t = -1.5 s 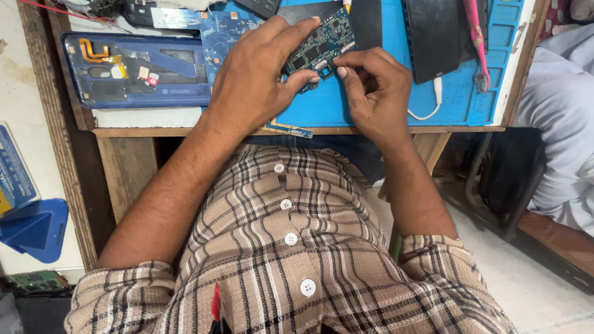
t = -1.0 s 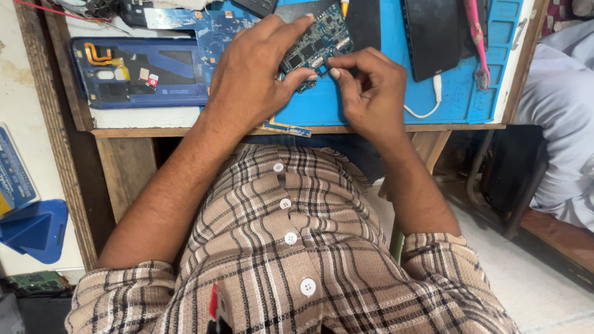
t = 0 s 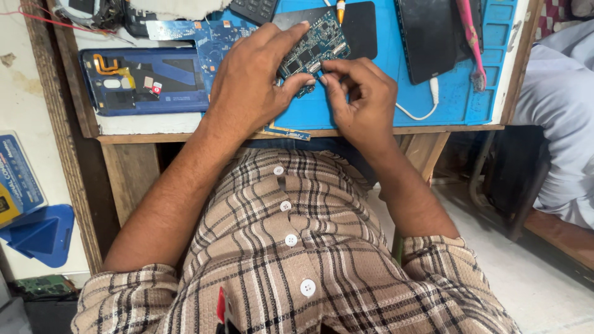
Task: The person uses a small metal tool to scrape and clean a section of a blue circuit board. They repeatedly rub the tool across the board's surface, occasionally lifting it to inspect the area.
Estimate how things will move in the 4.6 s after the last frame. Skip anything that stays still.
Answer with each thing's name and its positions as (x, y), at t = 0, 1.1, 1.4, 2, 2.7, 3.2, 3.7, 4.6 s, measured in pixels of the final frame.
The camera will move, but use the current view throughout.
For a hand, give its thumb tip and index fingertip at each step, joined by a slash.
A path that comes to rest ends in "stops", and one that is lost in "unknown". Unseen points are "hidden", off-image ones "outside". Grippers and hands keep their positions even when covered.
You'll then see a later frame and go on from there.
left hand: (314, 85)/(305, 23) (297, 59)/(315, 28) (296, 59)/(313, 33) (296, 58)/(314, 29) (295, 58)/(316, 29) (298, 58)/(316, 27) (299, 59)/(313, 25) (295, 65)/(310, 28)
right hand: (325, 76)/(327, 63) (339, 68)/(329, 63) (335, 69)/(325, 64) (338, 67)/(326, 63) (344, 67)/(328, 63) (342, 67)/(327, 63) (340, 68)/(329, 63) (336, 71)/(325, 66)

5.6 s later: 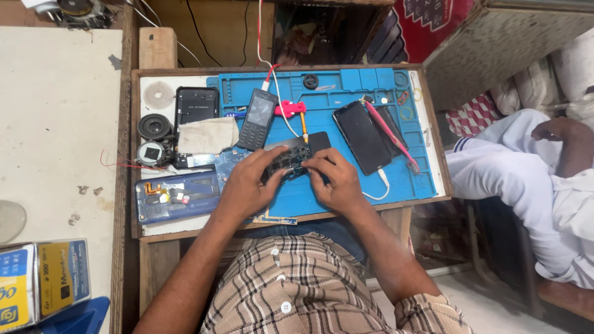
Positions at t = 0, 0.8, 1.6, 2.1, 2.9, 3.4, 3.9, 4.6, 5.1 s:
left hand: (285, 174)/(285, 147) (285, 172)/(282, 144) (286, 175)/(282, 146) (285, 174)/(283, 145) (297, 175)/(298, 165) (293, 171)/(288, 149) (296, 204)/(291, 140) (292, 195)/(291, 136) (291, 200)/(287, 138)
right hand: (312, 169)/(307, 163) (302, 172)/(300, 165) (305, 173)/(302, 169) (303, 174)/(299, 169) (342, 153)/(341, 152) (311, 172)/(309, 168) (307, 172)/(308, 161) (298, 168)/(301, 163) (297, 171)/(300, 166)

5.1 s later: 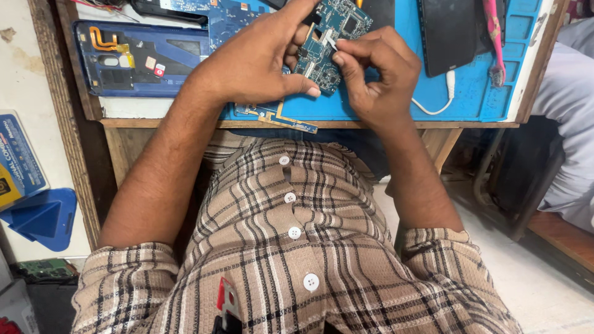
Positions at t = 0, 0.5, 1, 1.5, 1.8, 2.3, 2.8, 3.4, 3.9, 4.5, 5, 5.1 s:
left hand: (317, 97)/outside (317, 93)/outside (313, 77)/outside (320, 84)/outside (320, 85)/outside (321, 84)/outside (323, 81)/outside (325, 80)/outside (321, 79)/outside stops
right hand: (335, 53)/(342, 44) (333, 58)/(342, 50) (346, 50)/(351, 42) (348, 48)/(346, 42) (351, 43)/(348, 40) (349, 44)/(344, 39) (349, 43)/(345, 41) (343, 45)/(340, 40) stops

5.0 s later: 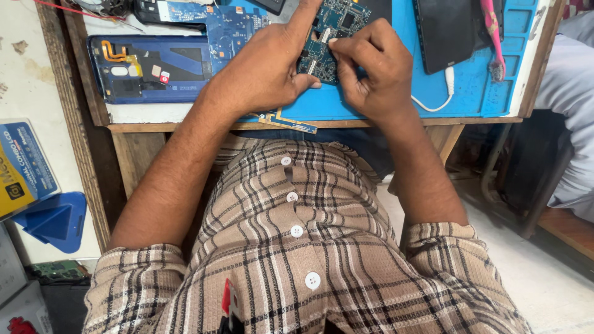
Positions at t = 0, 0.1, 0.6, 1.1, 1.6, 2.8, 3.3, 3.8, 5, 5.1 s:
left hand: (318, 83)/outside (317, 84)/outside (317, 84)/outside (317, 85)/outside (317, 83)/outside (317, 83)/outside (318, 83)/outside (307, 90)/outside stops
right hand: (337, 49)/(335, 43) (339, 52)/(335, 45) (342, 53)/(341, 49) (337, 58)/(335, 50) (335, 60)/(327, 48) (334, 63)/(327, 47) (334, 66)/(327, 51) (347, 48)/(345, 43) (345, 51)/(345, 46) (342, 55)/(343, 46)

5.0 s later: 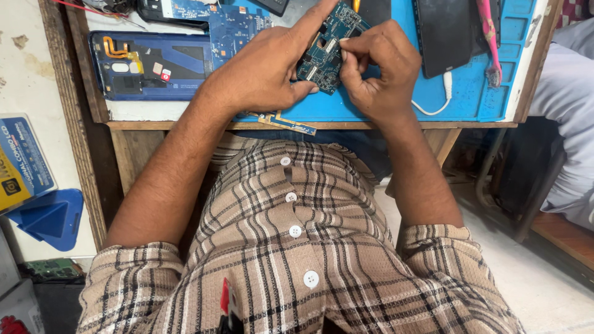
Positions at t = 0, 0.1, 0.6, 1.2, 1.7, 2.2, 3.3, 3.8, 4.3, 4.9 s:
right hand: (347, 51)/(347, 46) (344, 56)/(345, 46) (341, 61)/(333, 43) (351, 53)/(351, 46) (348, 54)/(348, 50) (343, 61)/(336, 43) (345, 60)/(346, 53) (348, 54)/(350, 50) (345, 56)/(346, 47) (342, 59)/(332, 46)

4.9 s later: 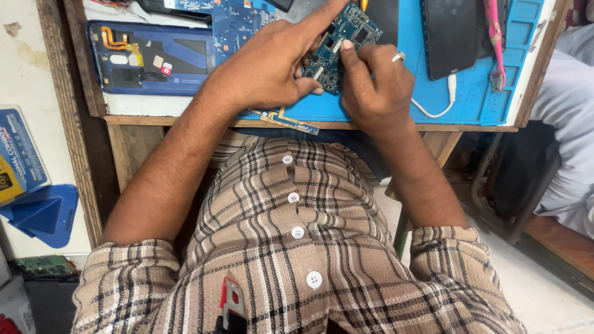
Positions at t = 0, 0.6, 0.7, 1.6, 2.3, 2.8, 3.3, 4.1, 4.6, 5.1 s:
right hand: (352, 56)/(344, 42) (375, 46)/(380, 29) (376, 51)/(378, 38) (363, 57)/(364, 50) (362, 58)/(362, 48) (357, 61)/(352, 45) (364, 54)/(364, 46) (363, 61)/(360, 48) (352, 58)/(352, 44) (363, 54)/(365, 45)

